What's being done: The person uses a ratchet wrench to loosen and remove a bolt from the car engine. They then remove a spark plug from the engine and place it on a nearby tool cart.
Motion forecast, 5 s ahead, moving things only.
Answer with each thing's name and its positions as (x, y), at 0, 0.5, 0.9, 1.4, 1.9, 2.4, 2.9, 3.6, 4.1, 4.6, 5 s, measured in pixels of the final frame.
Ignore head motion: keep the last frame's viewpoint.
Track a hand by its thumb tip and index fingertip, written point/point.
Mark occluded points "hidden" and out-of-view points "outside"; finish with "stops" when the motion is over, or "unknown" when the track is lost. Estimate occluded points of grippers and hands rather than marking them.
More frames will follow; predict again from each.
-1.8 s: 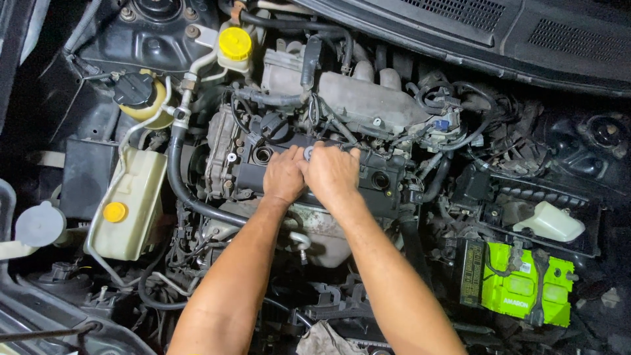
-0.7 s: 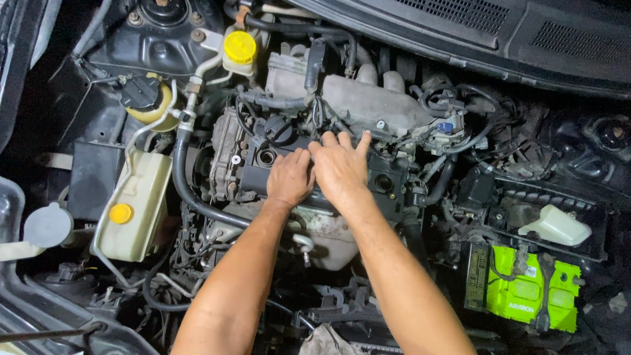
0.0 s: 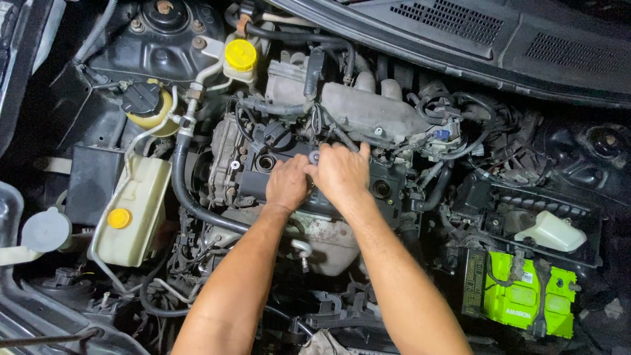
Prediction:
right hand: (309, 170)/(321, 161) (313, 175)/(313, 154) (320, 175)/(315, 162) (318, 176)/(312, 153) (317, 175)/(315, 150) (315, 177)/(322, 145) (312, 175)/(326, 162) (302, 170)/(321, 169) (307, 172)/(320, 165) (312, 171)/(321, 149) (305, 167)/(322, 154)

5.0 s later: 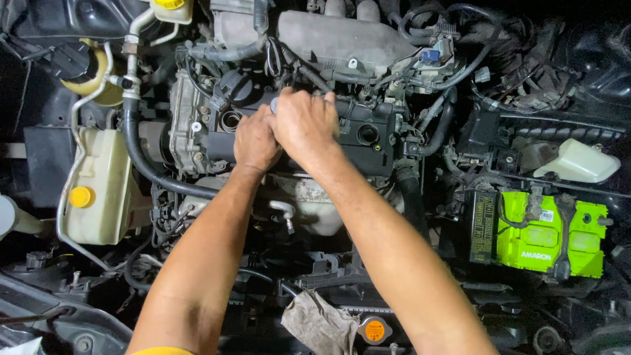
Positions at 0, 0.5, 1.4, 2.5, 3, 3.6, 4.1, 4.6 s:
chrome ratchet wrench: (275, 106) (276, 108) (282, 111) (296, 139) (298, 141) (278, 115) stops
left hand: (280, 123)/(276, 124) (281, 126)/(276, 125) (282, 124)/(286, 108) (278, 118)/(287, 106) (274, 121)/(277, 112) (286, 126)/(281, 117) stops
right hand: (269, 116)/(288, 99) (275, 122)/(291, 108) (279, 126)/(289, 108) (278, 122)/(295, 115) (273, 124)/(290, 112) (290, 126)/(274, 109) (278, 126)/(284, 110) (280, 129)/(282, 109)

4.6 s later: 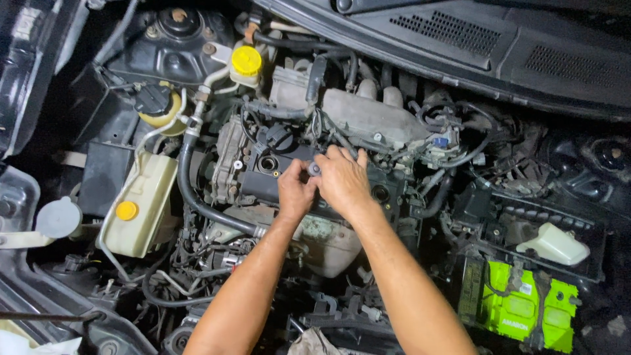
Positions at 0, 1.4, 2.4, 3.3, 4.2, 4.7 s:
chrome ratchet wrench: (314, 171) (309, 170) (347, 178) outside outside outside
socket extension bar: hidden hidden (312, 171) (322, 180) stops
dirty grey rag: (314, 344) (314, 344) (314, 344) (314, 344) outside outside
left hand: (319, 175)/(312, 171) (315, 174)/(313, 164) (322, 176)/(312, 169) outside outside outside
right hand: (314, 182)/(318, 166) (311, 181)/(308, 158) (338, 152)/(335, 159) outside outside outside

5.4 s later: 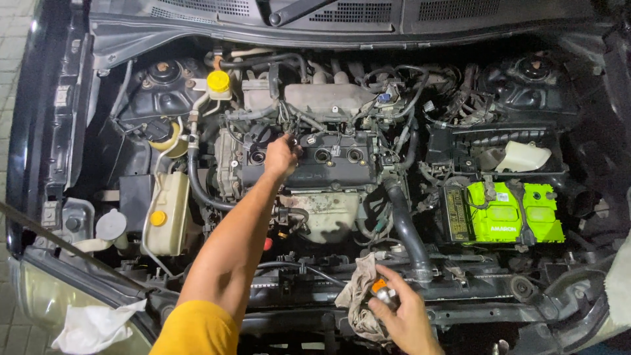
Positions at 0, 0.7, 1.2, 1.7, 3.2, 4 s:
chrome ratchet wrench: (386, 296) (296, 148) (266, 156) (269, 152) (250, 143) (257, 159)
socket extension bar: (293, 144) (259, 122) (237, 127) (248, 145) hidden hidden
left hand: (291, 154)/(292, 137) (272, 123)/(267, 118) (247, 130)/(242, 123) (254, 146)/(251, 142) (258, 152)/(256, 148) (258, 157)/(255, 156)
right hand: (371, 302)/(377, 266) (285, 151)/(290, 143) (254, 161)/(257, 151) (262, 154)/(264, 151) (248, 145)/(249, 140) (253, 146)/(256, 150)

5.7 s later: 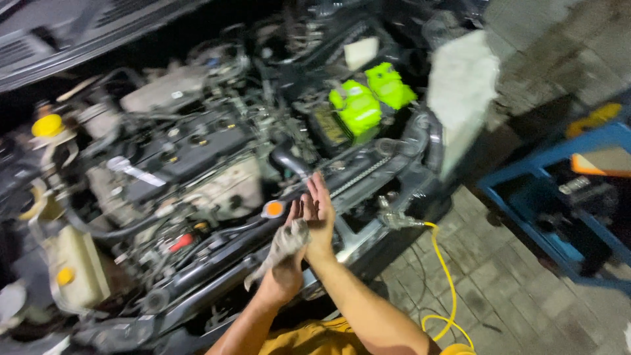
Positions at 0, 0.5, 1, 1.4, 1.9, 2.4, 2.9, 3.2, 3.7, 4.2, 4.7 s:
dirty grey rag: (282, 248) (467, 241) (562, 197) (556, 182) (615, 203) (627, 186) (620, 171) (593, 176) (409, 229) (242, 250) (247, 245)
black ignition coil boot: hidden hidden hidden hidden outside outside outside outside (467, 167) (258, 164) (167, 139)
left hand: (302, 240)/(298, 220) (530, 230)/(532, 186) (595, 202)/(589, 184) (607, 162)/(605, 163) outside outside outside (620, 147)/(628, 130) (406, 220)/(390, 196) (225, 251)/(216, 244) (222, 237)/(213, 233)
right hand: (306, 198)/(314, 177) (496, 194)/(483, 175) outside outside outside outside outside outside (485, 170)/(487, 138) (262, 175)/(252, 146) (164, 149)/(148, 132)

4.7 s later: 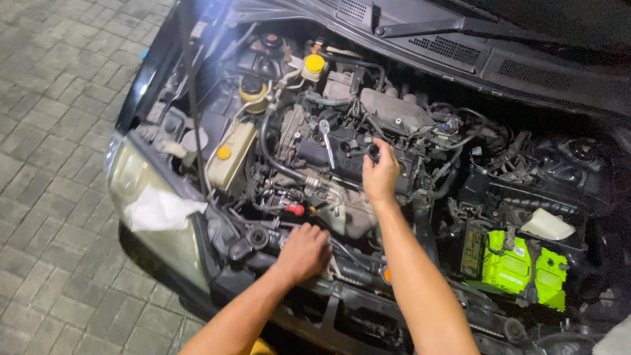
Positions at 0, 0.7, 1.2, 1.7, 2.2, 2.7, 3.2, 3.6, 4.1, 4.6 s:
dirty grey rag: (331, 266) (332, 257) (333, 258) (336, 263) (337, 220) (382, 289) (425, 341) (426, 348) outside outside
black ignition coil boot: (373, 152) (346, 144) (345, 141) (369, 126) (408, 196) (472, 282) (527, 299) (536, 299) (612, 335) outside
spark plug: hidden hidden hidden (347, 134) (350, 190) (401, 266) (450, 311) (457, 323) outside outside
left hand: (332, 249)/(327, 237) (333, 246)/(324, 240) (334, 247)/(326, 239) (327, 250)/(329, 237) (334, 198)/(350, 190) (394, 271)/(396, 253) (442, 318)/(439, 292) (448, 331)/(447, 305) outside/(541, 354) outside
right hand: (365, 157)/(373, 139) (345, 149)/(344, 139) (344, 148)/(345, 139) (366, 128)/(371, 117) (424, 204)/(444, 188) (504, 296)/(514, 280) (566, 313)/(588, 287) (560, 317)/(572, 292) outside/(623, 319) outside

